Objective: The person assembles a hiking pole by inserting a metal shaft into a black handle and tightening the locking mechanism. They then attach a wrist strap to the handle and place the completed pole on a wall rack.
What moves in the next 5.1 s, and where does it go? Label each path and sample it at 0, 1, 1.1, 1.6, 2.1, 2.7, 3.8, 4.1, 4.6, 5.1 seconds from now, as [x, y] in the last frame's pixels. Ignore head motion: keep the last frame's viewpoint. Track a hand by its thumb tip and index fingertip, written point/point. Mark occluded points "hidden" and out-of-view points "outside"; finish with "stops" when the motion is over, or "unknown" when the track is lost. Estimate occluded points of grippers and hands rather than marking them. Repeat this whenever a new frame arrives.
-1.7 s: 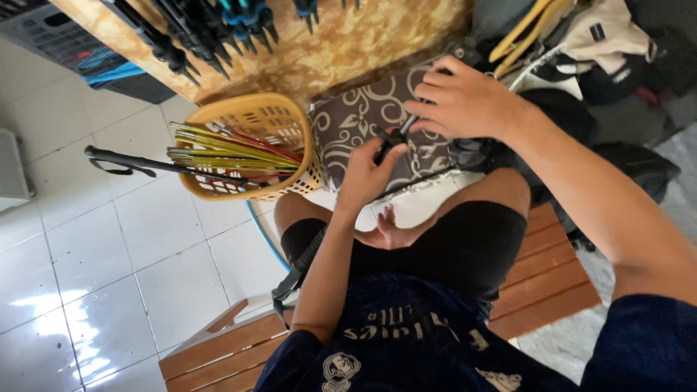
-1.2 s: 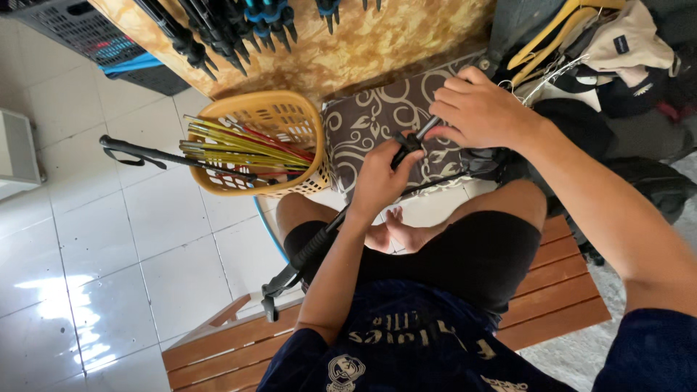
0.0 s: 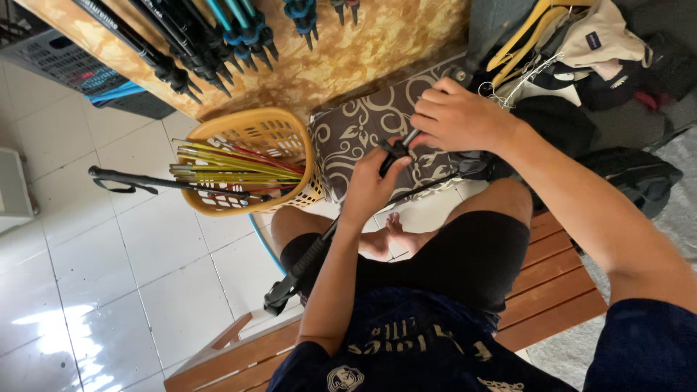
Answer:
left hand: [412, 159]/[406, 148] [403, 161]/[404, 152] [403, 161]/[404, 151] [411, 163]/[407, 150] [407, 161]/[402, 159] [404, 167]/[398, 154] [408, 167]/[404, 160] [404, 167]/[405, 156] [407, 171]/[395, 153] [405, 166]/[391, 179]
right hand: [408, 140]/[422, 122] [412, 144]/[430, 112] [409, 142]/[428, 111] [412, 147]/[434, 118] [410, 150]/[430, 118] [409, 143]/[428, 124] [410, 147]/[426, 128] [420, 143]/[404, 110] [420, 150]/[437, 122] [411, 153]/[428, 128]

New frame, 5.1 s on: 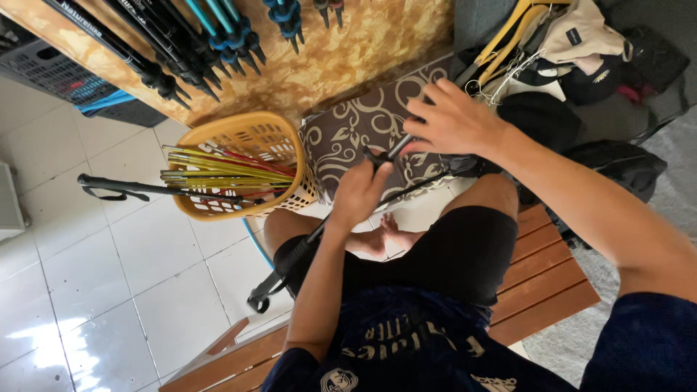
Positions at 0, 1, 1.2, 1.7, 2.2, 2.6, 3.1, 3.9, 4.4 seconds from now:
right hand: [397, 151]/[413, 126] [387, 154]/[402, 127] [387, 156]/[399, 129] [389, 151]/[392, 122] [392, 155]/[401, 126] [394, 155]/[398, 127] [391, 147]/[395, 118] [396, 149]/[402, 124] [395, 155]/[401, 128]

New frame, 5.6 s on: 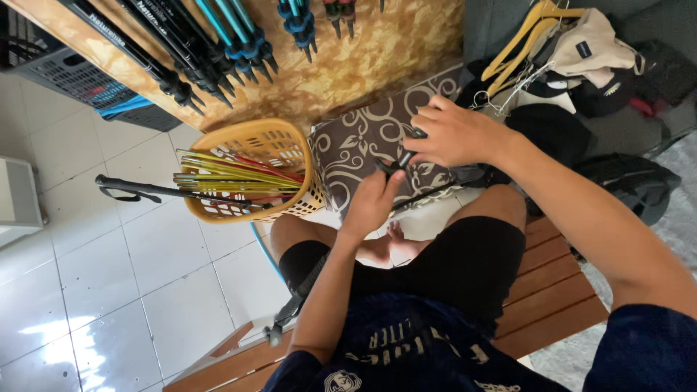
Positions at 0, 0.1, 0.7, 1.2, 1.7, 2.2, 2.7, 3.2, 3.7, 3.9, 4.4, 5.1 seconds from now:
black telescopic hiking pole: [372, 196] [373, 195] [375, 191] [373, 195] [374, 194] [373, 195] [374, 196] [368, 194] [368, 201] [366, 200] [358, 196] [357, 196]
left hand: [401, 173]/[393, 183] [403, 173]/[389, 183] [410, 169]/[398, 180] [400, 173]/[394, 193] [410, 172]/[393, 185] [404, 175]/[402, 176] [407, 178]/[398, 176] [399, 174]/[393, 157] [398, 178]/[396, 160] [396, 176]/[394, 158] [382, 169]/[375, 158] [379, 167]/[375, 159]
right hand: [406, 162]/[408, 141] [406, 162]/[408, 139] [405, 162]/[409, 140] [406, 169]/[408, 146] [405, 166]/[407, 148] [403, 170]/[404, 148] [404, 167]/[406, 148] [407, 140]/[423, 131] [414, 153]/[417, 161] [410, 151]/[418, 159] [384, 168]/[385, 179] [386, 171]/[387, 177]

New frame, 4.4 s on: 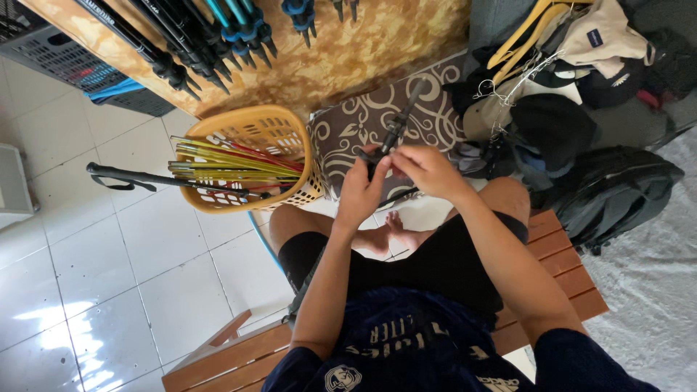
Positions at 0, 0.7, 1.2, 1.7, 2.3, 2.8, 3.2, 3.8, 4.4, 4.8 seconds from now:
black telescopic hiking pole: [363, 187] [362, 187] [362, 189] [364, 192] [368, 192] [367, 189] [368, 192] [373, 192] [376, 193] [380, 192]
left hand: [389, 160]/[381, 148] [386, 157]/[381, 149] [380, 152]/[387, 170] [368, 156]/[383, 144] [389, 175]/[385, 177] [390, 173]/[389, 149] [401, 170]/[396, 148] [406, 176]/[403, 175] [411, 172]/[404, 183] [414, 169]/[399, 181]
right hand: [391, 159]/[391, 170] [392, 162]/[393, 168] [390, 162]/[392, 166] [394, 172]/[397, 164] [382, 160]/[397, 163] [418, 127]/[416, 118] [411, 137]/[407, 125] [407, 156]/[405, 144] stops

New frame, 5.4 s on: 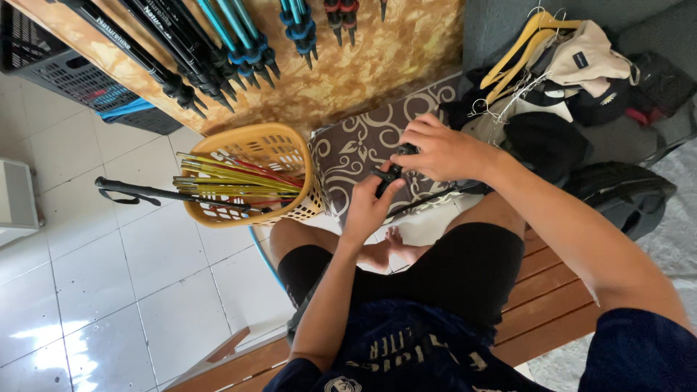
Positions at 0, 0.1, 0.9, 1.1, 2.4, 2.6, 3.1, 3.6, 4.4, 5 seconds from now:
black telescopic hiking pole: [371, 203] [370, 202] [362, 198] [356, 196] [358, 203] [360, 196] stops
left hand: [407, 181]/[395, 194] [402, 182]/[395, 191] [385, 179]/[385, 175] [373, 182]/[369, 158] [379, 183]/[381, 178] [386, 176]/[386, 181] [386, 172]/[388, 181] [383, 170]/[388, 181] [379, 169]/[386, 181] [382, 170]/[385, 186]
right hand: [400, 170]/[402, 161] [400, 170]/[399, 161] [394, 163]/[388, 151] [386, 175]/[393, 158] [379, 173]/[381, 176] [381, 167]/[381, 170] [381, 167]/[381, 161] [389, 173]/[392, 167] [390, 170]/[391, 173] [389, 175]/[386, 180]

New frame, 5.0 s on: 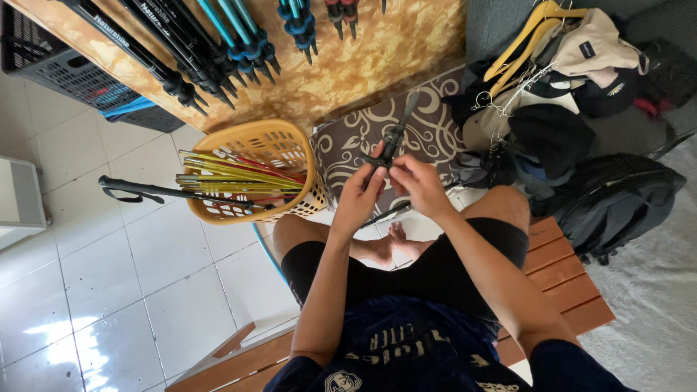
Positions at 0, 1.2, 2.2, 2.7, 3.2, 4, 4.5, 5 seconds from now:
black telescopic hiking pole: [364, 192] [370, 200] stops
left hand: [384, 166]/[388, 182] [396, 184]/[386, 166] [387, 181]/[382, 159] [393, 184]/[387, 160] [403, 171]/[391, 152] [400, 172]/[402, 183] [394, 169]/[396, 181] [395, 173]/[398, 188]
right hand: [392, 170]/[389, 175] [397, 175]/[393, 155] [400, 166]/[395, 154] [388, 171]/[395, 161] [407, 151]/[408, 144] [398, 164]/[398, 149] [388, 160]/[387, 150] [396, 165]/[395, 160]

